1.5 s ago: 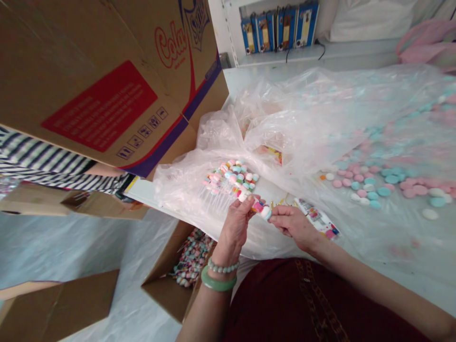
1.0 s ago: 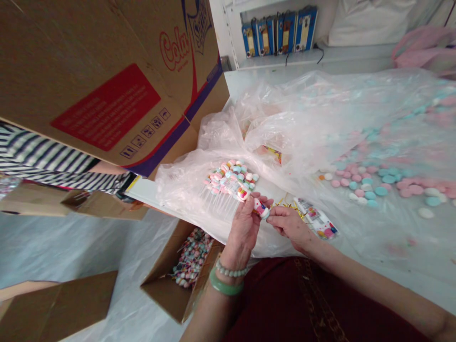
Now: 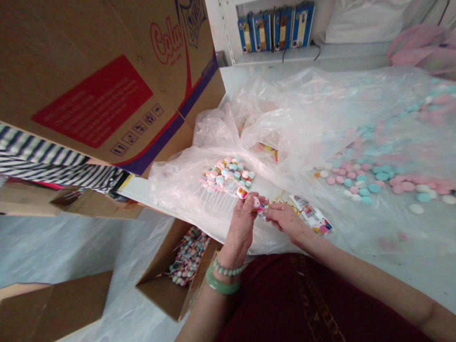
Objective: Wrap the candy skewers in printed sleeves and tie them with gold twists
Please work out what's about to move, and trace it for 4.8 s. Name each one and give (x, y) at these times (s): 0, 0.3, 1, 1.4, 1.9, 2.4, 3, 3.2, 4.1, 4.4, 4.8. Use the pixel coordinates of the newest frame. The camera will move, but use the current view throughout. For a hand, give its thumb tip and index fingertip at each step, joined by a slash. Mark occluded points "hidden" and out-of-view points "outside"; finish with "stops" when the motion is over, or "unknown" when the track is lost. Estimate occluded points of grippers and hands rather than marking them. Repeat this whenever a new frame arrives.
pastel marshmallow skewer with white end: (253, 200) (251, 202) (251, 203) (251, 202) (250, 201) (250, 204) (252, 201) (251, 202) (246, 199) (245, 197) (241, 193)
left hand: (252, 194)/(257, 195) (250, 195)/(250, 191) (249, 192)/(253, 194) (242, 191)/(244, 191) (245, 193)/(250, 194) (248, 196)/(245, 192) (253, 195)/(252, 194) (252, 195)/(253, 195) (236, 190)/(246, 191) (244, 190)/(249, 193) (257, 200)/(255, 197)
right hand: (262, 210)/(268, 221) (263, 209)/(268, 221) (263, 207)/(268, 219) (263, 212)/(270, 220) (261, 212)/(269, 220) (261, 215)/(272, 223) (261, 211)/(269, 223) (261, 210)/(268, 222) (264, 215)/(268, 223) (258, 211)/(262, 220) (266, 214)/(260, 203)

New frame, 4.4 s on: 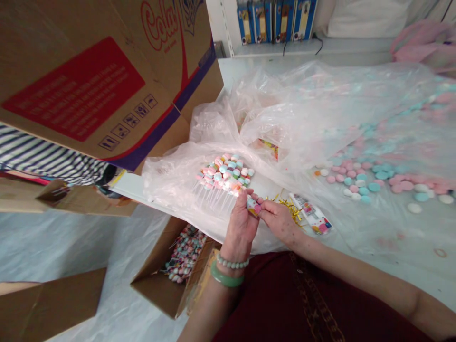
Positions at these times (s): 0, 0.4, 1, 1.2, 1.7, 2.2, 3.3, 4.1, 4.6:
pastel marshmallow skewer with white end: (244, 196) (240, 191) (241, 194) (236, 195) (235, 198) (244, 191) (249, 191) (240, 193) (257, 192)
clear printed candy sleeve: (246, 198) (243, 194) (242, 196) (237, 196) (235, 199) (244, 192) (249, 191) (240, 193) (257, 192)
gold twist tie: hidden hidden hidden hidden hidden hidden hidden (280, 196) (256, 207)
left hand: (244, 189)/(249, 192) (257, 199)/(255, 196) (266, 217)/(266, 202) (251, 201)/(258, 207) (253, 203)/(261, 199) (257, 208)/(260, 219) (249, 206)/(249, 212) (243, 208)/(244, 213) (258, 208)/(256, 217)
right hand: (258, 210)/(262, 219) (266, 213)/(260, 201) (267, 213)/(256, 211) (264, 219)/(253, 215) (256, 212)/(257, 219) (256, 206)/(256, 203) (284, 188)/(280, 192) (286, 189)/(283, 193) (261, 209)/(258, 214)

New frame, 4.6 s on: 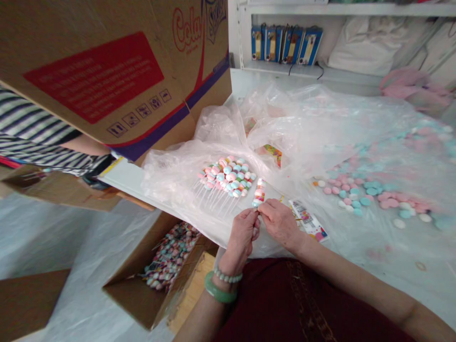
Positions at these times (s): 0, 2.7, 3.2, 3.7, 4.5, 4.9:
pastel marshmallow skewer with white end: (259, 195) (243, 240) hidden hidden hidden hidden
clear printed candy sleeve: (259, 195) (244, 237) hidden hidden hidden hidden
gold twist tie: (257, 210) (249, 215) hidden hidden hidden hidden
left hand: (260, 210)/(257, 219) (241, 208)/(257, 228) unknown
right hand: (262, 212)/(258, 217) (250, 223)/(255, 227) (263, 239)/(264, 244) (316, 223)/(317, 222) (314, 224)/(310, 218) (325, 220)/(323, 221)

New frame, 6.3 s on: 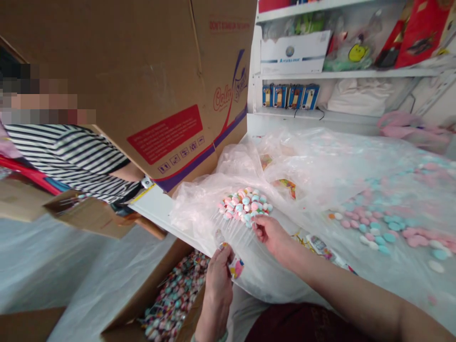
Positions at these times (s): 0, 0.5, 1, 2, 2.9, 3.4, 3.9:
clear printed candy sleeve: (231, 260) (237, 229) (234, 227) (236, 232) (245, 234) (249, 231) (253, 230)
blue and pink marshmallow skewer: (249, 217) (278, 221) (272, 239) (271, 242) (271, 248) (270, 244) (268, 238)
left hand: (232, 245)/(230, 253) (235, 229)/(234, 229) (233, 226)/(232, 226) (233, 232)/(234, 231) (247, 229)/(248, 229) (254, 229)/(256, 227) (260, 227)/(259, 228)
right hand: (253, 220)/(255, 221) (303, 258)/(305, 263) (305, 266)/(308, 274) (306, 263)/(309, 270) (305, 267)/(304, 272) (298, 267)/(302, 274) (293, 269)/(295, 271)

